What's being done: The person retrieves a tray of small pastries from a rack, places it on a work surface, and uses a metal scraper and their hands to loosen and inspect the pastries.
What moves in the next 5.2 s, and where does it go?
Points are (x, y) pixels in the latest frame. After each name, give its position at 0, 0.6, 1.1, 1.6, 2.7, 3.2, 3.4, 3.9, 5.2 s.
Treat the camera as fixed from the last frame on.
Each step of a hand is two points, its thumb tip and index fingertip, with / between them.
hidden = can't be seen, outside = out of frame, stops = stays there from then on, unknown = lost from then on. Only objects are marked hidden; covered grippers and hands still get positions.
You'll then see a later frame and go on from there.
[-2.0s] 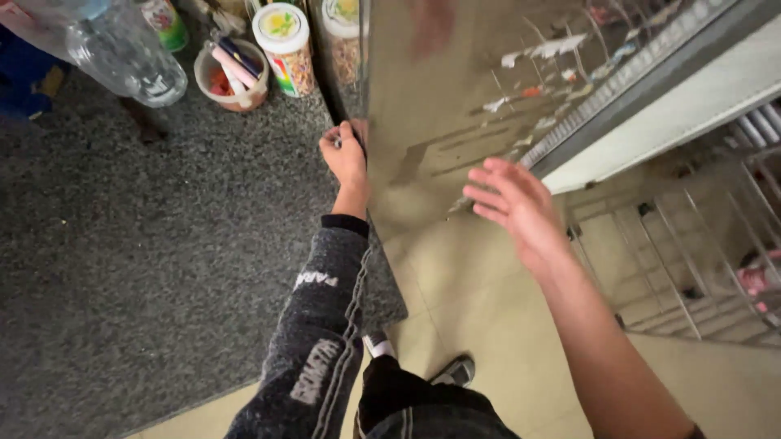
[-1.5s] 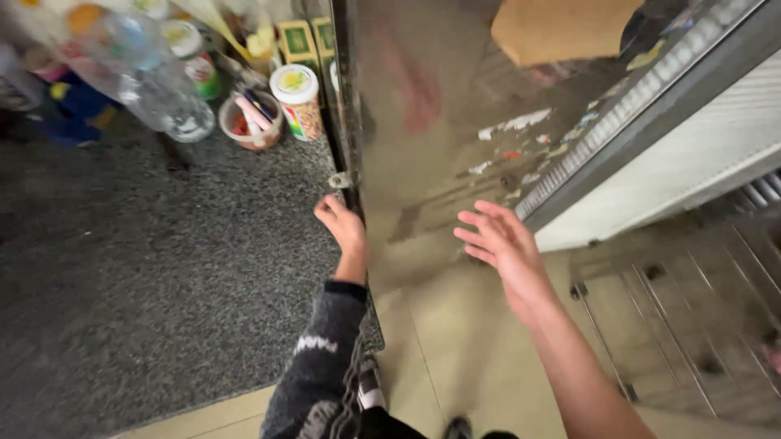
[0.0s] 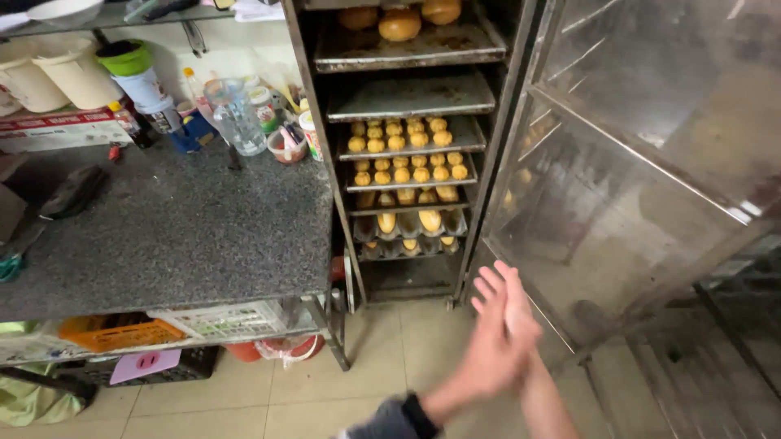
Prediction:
metal baking tray of small pastries: (411, 137) (411, 137) (411, 137) (411, 137) (411, 137) (411, 137) (406, 138) (407, 162) hidden
left hand: (534, 328)/(513, 272) (516, 283)/(516, 291) (502, 287)/(508, 280) (473, 268)/(475, 270) (422, 240)/(423, 242) (398, 145)/(396, 155) (396, 140)/(388, 155) (404, 202)/(398, 200) unknown
right hand: (513, 272)/(497, 265) (428, 192)/(430, 198) (443, 237)/(440, 244) (476, 270)/(459, 278) (413, 229)/(412, 231) (471, 224)/(466, 230) (481, 225)/(473, 232) (516, 227)/(509, 234) unknown

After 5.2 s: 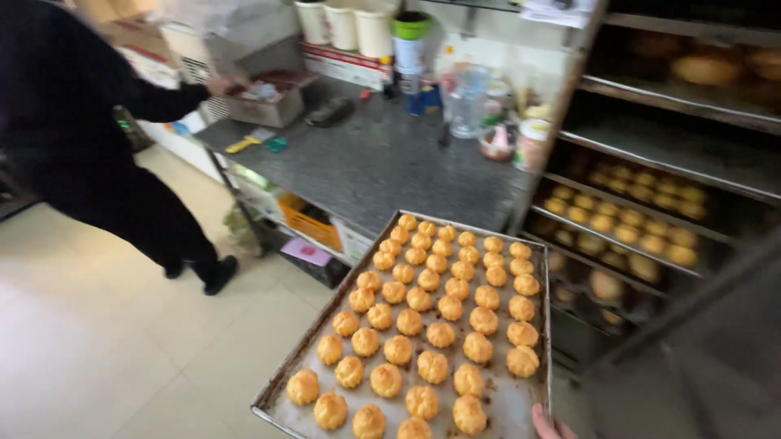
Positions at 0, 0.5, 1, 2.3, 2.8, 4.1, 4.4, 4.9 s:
metal baking tray of small pastries: hidden (329, 279) (337, 223) (390, 190) stops
dark checkered wallet: (330, 112) (330, 112) (330, 112) (330, 112) (330, 112) (254, 99) stops
small golden pastry: hidden (211, 323) (240, 250) (280, 202) stops
small golden pastry: hidden (226, 333) (252, 255) (276, 202) stops
small golden pastry: hidden (230, 292) (256, 225) (282, 182) stops
small golden pastry: hidden (247, 308) (268, 237) (288, 191) stops

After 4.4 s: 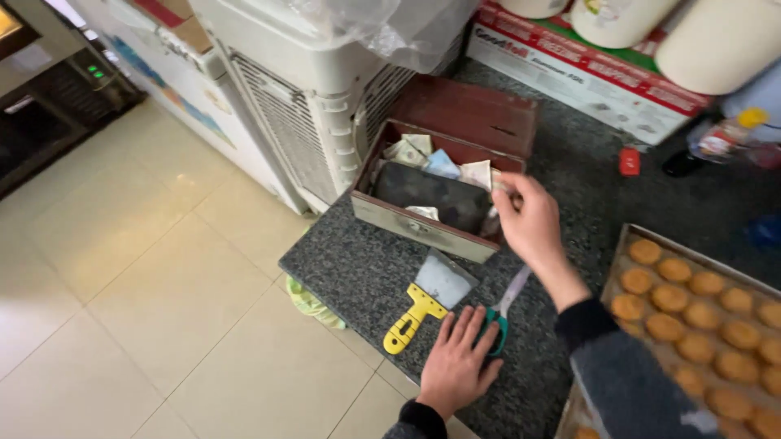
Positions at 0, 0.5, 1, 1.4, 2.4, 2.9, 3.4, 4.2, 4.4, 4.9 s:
metal scraper with yellow handle: (427, 301) (424, 299) outside outside outside outside outside outside outside outside
left hand: (504, 360)/(499, 322) (424, 332)/(415, 297) outside outside outside outside outside outside outside outside
right hand: (498, 191)/(497, 178) (538, 351)/(530, 341) (498, 424)/(494, 394) outside outside outside outside outside outside outside

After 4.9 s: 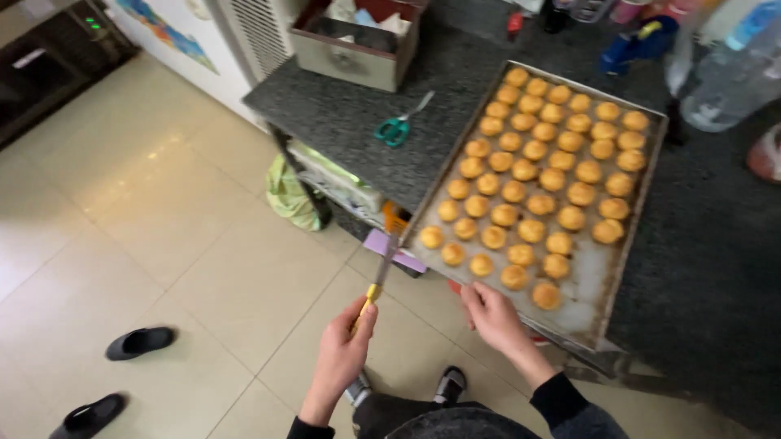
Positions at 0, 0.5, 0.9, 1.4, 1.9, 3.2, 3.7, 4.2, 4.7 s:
metal scraper with yellow handle: (375, 288) (423, 285) (425, 279) (427, 275) (404, 274) (437, 253) (445, 242) (448, 233) (453, 213)
small golden pastry: (431, 237) (431, 237) (431, 237) (436, 231) (447, 230) stops
small golden pastry: (448, 210) (448, 210) (448, 210) (448, 210) (448, 210) (448, 210) (448, 210) (454, 205) (457, 190)
small golden pastry: (465, 228) (465, 228) (465, 228) (465, 228) (465, 228) (465, 228) (469, 221) (468, 221) (470, 209)
left hand: (372, 308)/(375, 299) (413, 300)/(414, 291) (414, 295)/(418, 291) (417, 298)/(419, 274) (394, 287)/(402, 272) (428, 266)/(429, 267) (439, 261)/(442, 246) (442, 250)/(443, 242) (443, 233)/(450, 215)
right hand: (465, 288)/(470, 312) (480, 297)/(480, 296) (465, 298)/(466, 290) (464, 298)/(467, 294) (448, 246)/(453, 224) (483, 255)/(486, 251) (481, 262)/(487, 258) (491, 258)/(496, 251) (499, 253)/(503, 249)

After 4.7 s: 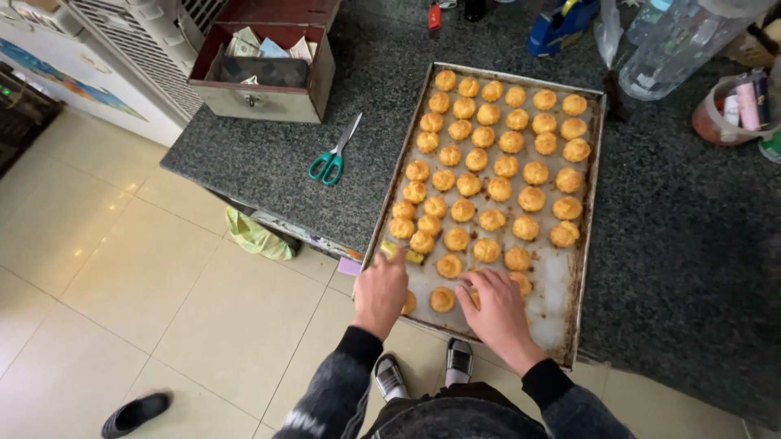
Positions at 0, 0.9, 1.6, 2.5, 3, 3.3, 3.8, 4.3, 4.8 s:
metal scraper with yellow handle: (403, 251) (325, 284) (389, 248) (415, 226) (422, 196) (406, 213) (367, 214) (325, 215) (405, 178)
small golden pastry: (402, 227) (397, 223) (400, 267) hidden hidden hidden hidden hidden hidden
small golden pastry: (421, 241) (406, 245) (424, 261) (432, 258) hidden hidden hidden hidden hidden
left hand: (397, 275)/(400, 254) (323, 303)/(321, 285) (390, 273)/(386, 253) (410, 248)/(412, 231) (418, 218)/(420, 197) (399, 236)/(402, 219) (371, 242)/(368, 217) (322, 238)/(321, 218) (402, 198)/(401, 183)
right hand: (456, 290)/(461, 282) (398, 233)/(400, 213) (419, 270)/(419, 250) (433, 271)/(434, 245) (431, 270)/(434, 250) (434, 260)/(436, 250) (420, 170)/(420, 142) (414, 178)/(425, 169) (418, 217)/(428, 206)

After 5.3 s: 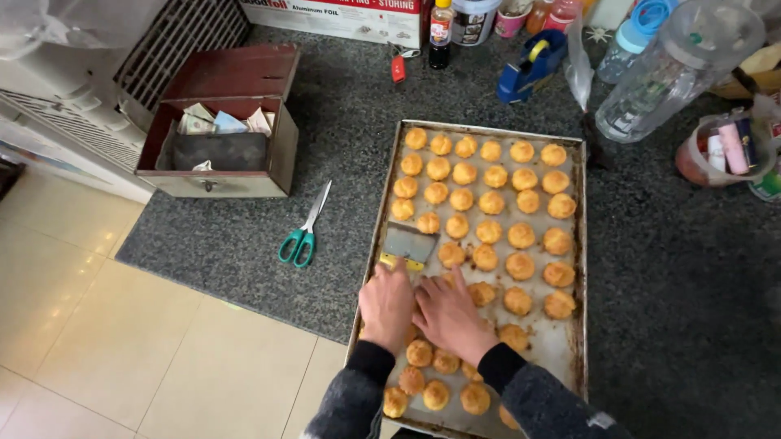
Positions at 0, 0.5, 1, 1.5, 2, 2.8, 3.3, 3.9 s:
metal scraper with yellow handle: (403, 260) (411, 235) (400, 225) (356, 248) (339, 254) (412, 207) (422, 176) (392, 167)
left hand: (401, 280)/(402, 266) (409, 255)/(408, 233) (389, 252)/(395, 225) (347, 281)/(353, 251) (331, 280)/(333, 255) (410, 224)/(410, 213) (422, 193)/(421, 174) (389, 188)/(391, 190)
right hand: (409, 315)/(419, 294) (408, 308)/(406, 277) (417, 288)/(416, 278) (417, 193)/(418, 169) (401, 208)/(414, 208) (420, 265)/(426, 244) (420, 272)/(427, 252) (417, 267)/(425, 244)

